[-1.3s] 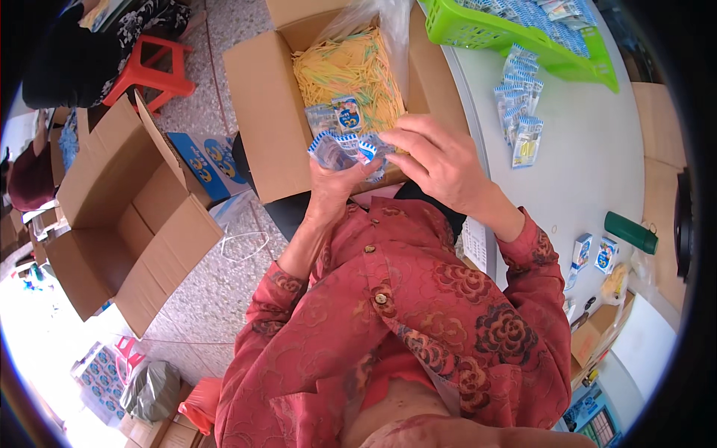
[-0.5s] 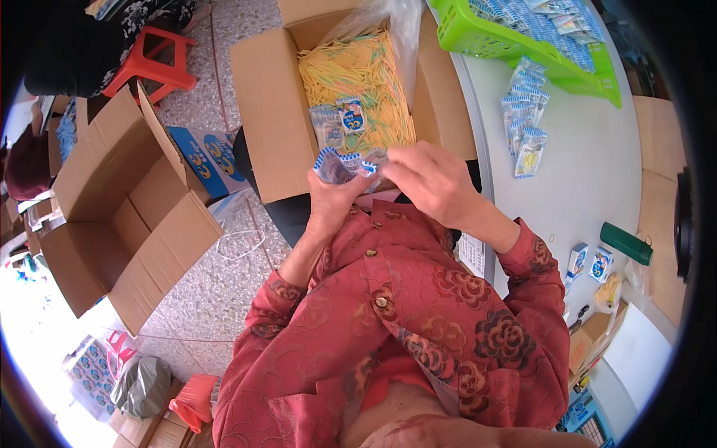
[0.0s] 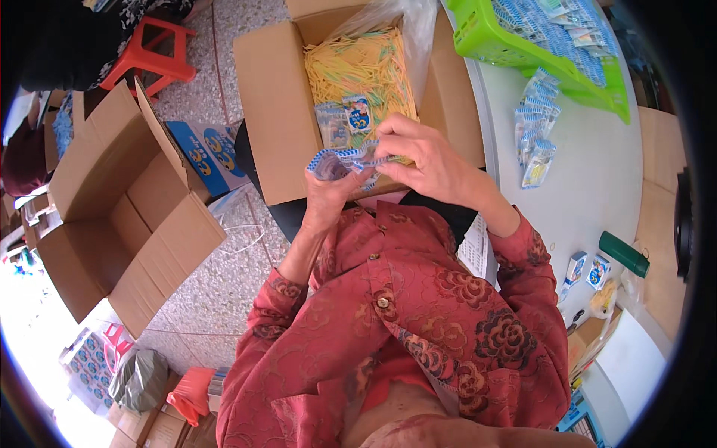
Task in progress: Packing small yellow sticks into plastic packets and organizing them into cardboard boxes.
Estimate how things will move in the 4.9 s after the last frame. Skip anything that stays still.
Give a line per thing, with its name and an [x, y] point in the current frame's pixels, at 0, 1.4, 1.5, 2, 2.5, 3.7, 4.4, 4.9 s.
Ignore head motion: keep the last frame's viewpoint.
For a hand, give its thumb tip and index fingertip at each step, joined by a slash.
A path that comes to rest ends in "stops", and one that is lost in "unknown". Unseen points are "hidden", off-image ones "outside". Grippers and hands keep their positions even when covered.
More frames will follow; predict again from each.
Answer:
stack of empty blue-edged plastic packets: [329, 165] [288, 153] [289, 152] [290, 152] [292, 163] [281, 187] [294, 187] [325, 185]
clear blue-edged plastic packet: [369, 160] [322, 134] [325, 133] [324, 133] [329, 149] [320, 176] [339, 182] [372, 182]
bundle of yellow sticks: hidden hidden hidden [316, 53] [350, 103] [343, 168] [380, 159] [433, 124]
left hand: [365, 168]/[358, 154] [327, 152]/[310, 140] [328, 152]/[313, 140] [328, 147]/[315, 140] [331, 164]/[315, 147] [321, 187]/[300, 168] [337, 190]/[319, 171] [362, 188]/[350, 176]
right hand: [384, 166]/[385, 156] [314, 63]/[317, 61] [314, 63]/[318, 60] [323, 56]/[322, 56] [342, 106]/[345, 110] [344, 183]/[350, 181] [373, 168]/[369, 177] [416, 122]/[391, 126]

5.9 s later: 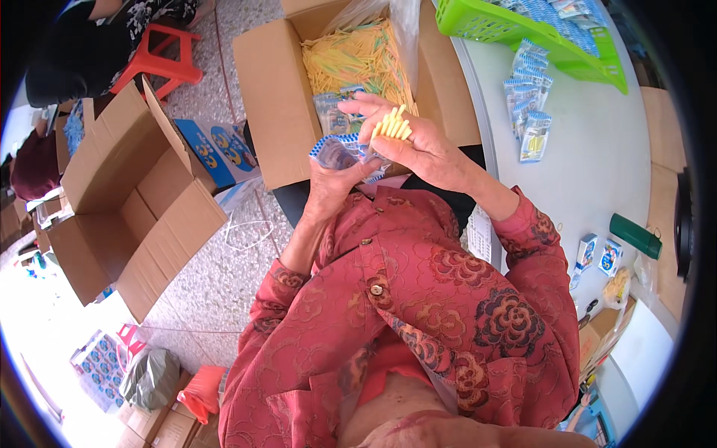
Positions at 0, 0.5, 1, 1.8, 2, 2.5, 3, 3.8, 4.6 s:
stack of empty blue-edged plastic packets: [335, 152] [330, 151] [333, 147] [378, 141] [382, 143] [380, 146] [353, 146] [325, 147] [288, 142]
clear blue-edged plastic packet: [376, 157] [376, 151] [379, 152] [529, 157] [523, 148] [528, 157] stops
clear blue-edged plastic packet: hidden hidden hidden hidden hidden [417, 148] [388, 160] [356, 162] [325, 139]
bundle of yellow sticks: [390, 128] [381, 142] [379, 146] [528, 161] [523, 152] [526, 160] stops
left hand: [375, 162]/[364, 144] [366, 161]/[359, 143] [375, 160]/[368, 140] [399, 147]/[401, 140] [407, 154]/[408, 146] [406, 157]/[402, 138] [385, 161]/[382, 143] [361, 153]/[349, 140] [326, 141]/[313, 130]
right hand: [379, 143]/[366, 139] [387, 166]/[357, 119] [407, 149]/[397, 135] [548, 151]/[546, 146] [545, 141]/[545, 136] [416, 154]/[432, 140] [399, 151]/[404, 139] [365, 156]/[366, 144] [359, 73]/[355, 64]

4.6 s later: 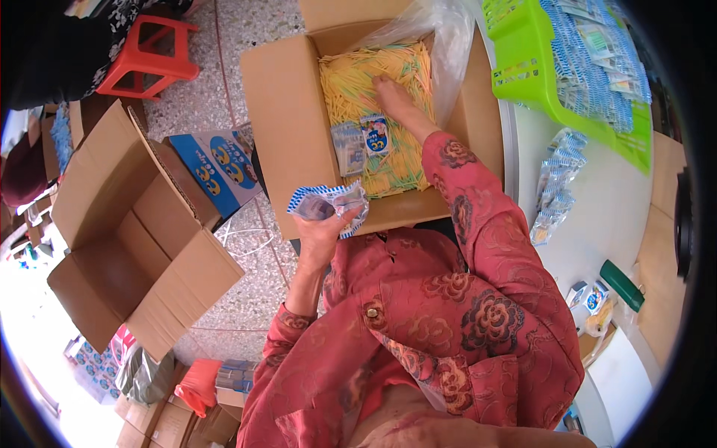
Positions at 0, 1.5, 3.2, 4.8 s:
stack of empty blue-edged plastic packets: [313, 205] [319, 200] [356, 221] [361, 228]
clear blue-edged plastic packet: [353, 205] [360, 202] [391, 234] [396, 244]
bundle of yellow and green sticks: hidden [390, 80] [435, 221] [433, 213]
left hand: [354, 207]/[340, 192] [362, 205]/[349, 189] [396, 233]/[385, 216] [401, 249]/[393, 221]
right hand: [378, 94]/[375, 83] [385, 83]/[388, 82] [416, 241]/[416, 232] [416, 232]/[408, 222]

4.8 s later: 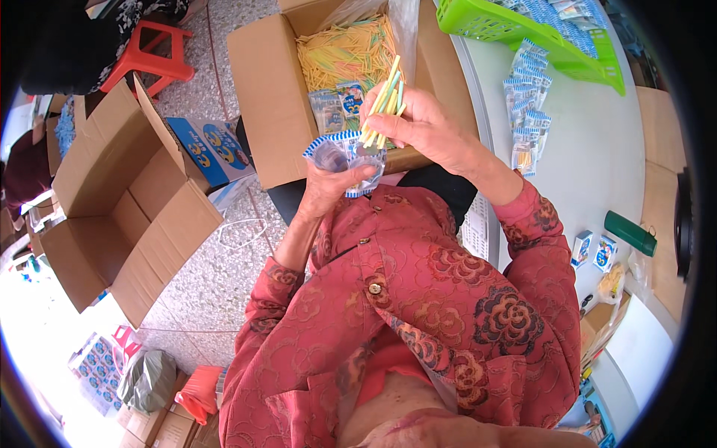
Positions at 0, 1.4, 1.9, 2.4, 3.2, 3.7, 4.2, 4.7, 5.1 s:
stack of empty blue-edged plastic packets: [329, 153] [332, 135] [336, 134] [324, 125] [344, 129] [371, 133] [375, 139] stops
clear blue-edged plastic packet: [366, 168] [377, 140] [383, 141] [377, 133] [493, 125] [539, 176] [537, 179] [535, 175] [532, 174]
bundle of yellow and green sticks: [384, 105] [383, 131] [388, 133] [385, 126] [490, 127] [537, 178] [537, 179] [534, 176] [531, 176]
left hand: [372, 170]/[361, 146] [377, 150]/[365, 122] [379, 149]/[366, 122] [368, 139]/[350, 111] [346, 119]/[368, 120] [389, 140]/[389, 123] [389, 148]/[391, 134] [390, 147]/[395, 138] [394, 151]/[395, 138]
right hand: [370, 121]/[364, 122] [398, 95]/[368, 87] [407, 86]/[365, 80] [395, 121]/[370, 96] [505, 119]/[500, 110] [545, 170]/[543, 166] [539, 145]/[540, 143] [541, 143]/[539, 144] [541, 154]/[542, 144]

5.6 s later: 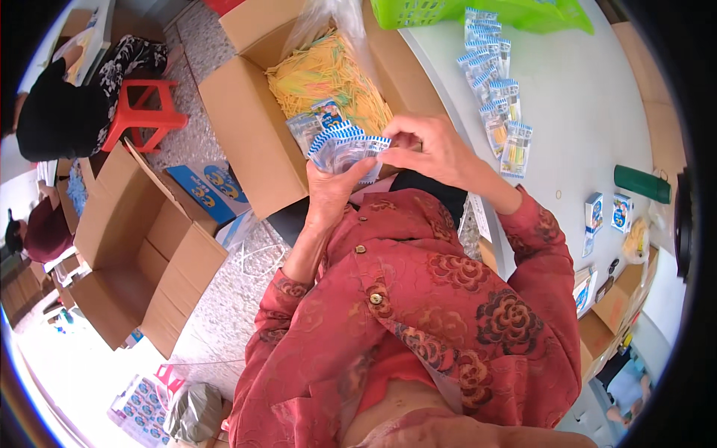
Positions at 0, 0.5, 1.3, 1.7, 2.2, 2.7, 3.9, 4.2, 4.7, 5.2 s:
stack of empty blue-edged plastic packets: [336, 150] [312, 159] [306, 164] [317, 172] [295, 168] [260, 158] [268, 159] [267, 160] [269, 161] [269, 168]
clear blue-edged plastic packet: [372, 157] [351, 166] [344, 168] [348, 184] [325, 169] [293, 145] [300, 147] [299, 147] [300, 148] [303, 158]
small bundle of yellow sticks: hidden hidden hidden hidden hidden hidden hidden hidden [321, 79] [331, 122]
left hand: [370, 160]/[359, 142] [350, 166]/[342, 149] [343, 166]/[330, 149] [346, 176]/[338, 167] [326, 170]/[313, 158] [294, 150]/[276, 141] [298, 152]/[285, 145] [298, 151]/[286, 143] [299, 153]/[287, 145] [302, 163]/[286, 153]
right hand: [392, 152]/[393, 141] [357, 153]/[360, 135] [350, 159]/[340, 143] [354, 177]/[345, 169] [312, 166]/[311, 156] [328, 77]/[328, 77] [312, 80]/[311, 74] [311, 81]/[307, 77] [318, 77]/[318, 73] [330, 129]/[333, 127]

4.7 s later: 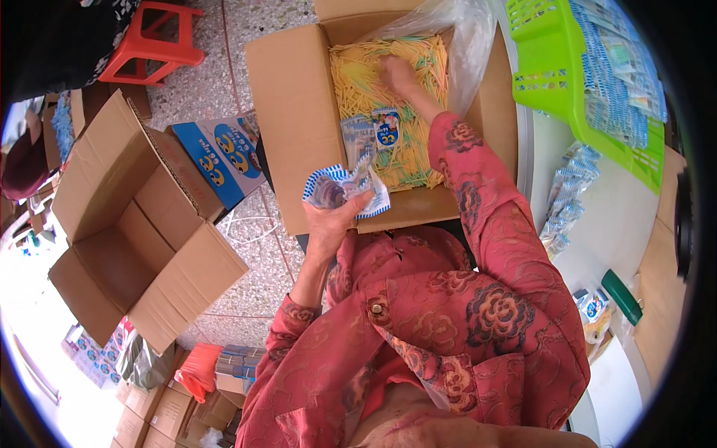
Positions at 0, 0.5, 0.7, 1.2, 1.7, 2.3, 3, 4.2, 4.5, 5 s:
stack of empty blue-edged plastic packets: [326, 189] [329, 204] [335, 218] [359, 216] [364, 221] [371, 226] [374, 226] [318, 221] [313, 219] [319, 215]
clear blue-edged plastic packet: [369, 187] [373, 207] [379, 222] [399, 227] [403, 238] [405, 248] [411, 237] [373, 223] stops
small bundle of yellow sticks: [383, 74] [389, 138] [392, 174] [442, 227] [438, 252] [440, 265] [428, 248] [358, 203] [353, 200] [359, 200]
left hand: [366, 194]/[353, 176] [370, 212]/[354, 192] [377, 224]/[361, 203] [395, 232]/[381, 206] [402, 241]/[389, 216] [405, 247]/[398, 224] [406, 240]/[398, 223] [364, 224]/[350, 204] [357, 222]/[344, 202] [361, 221]/[352, 202]
right hand: [381, 71]/[381, 66] [385, 146]/[388, 144] [388, 188]/[391, 186] [425, 237]/[427, 229] [428, 253]/[430, 256] [434, 268]/[430, 271] [429, 260]/[425, 244] [407, 129]/[410, 123] [393, 133]/[405, 126] [398, 131]/[403, 134]

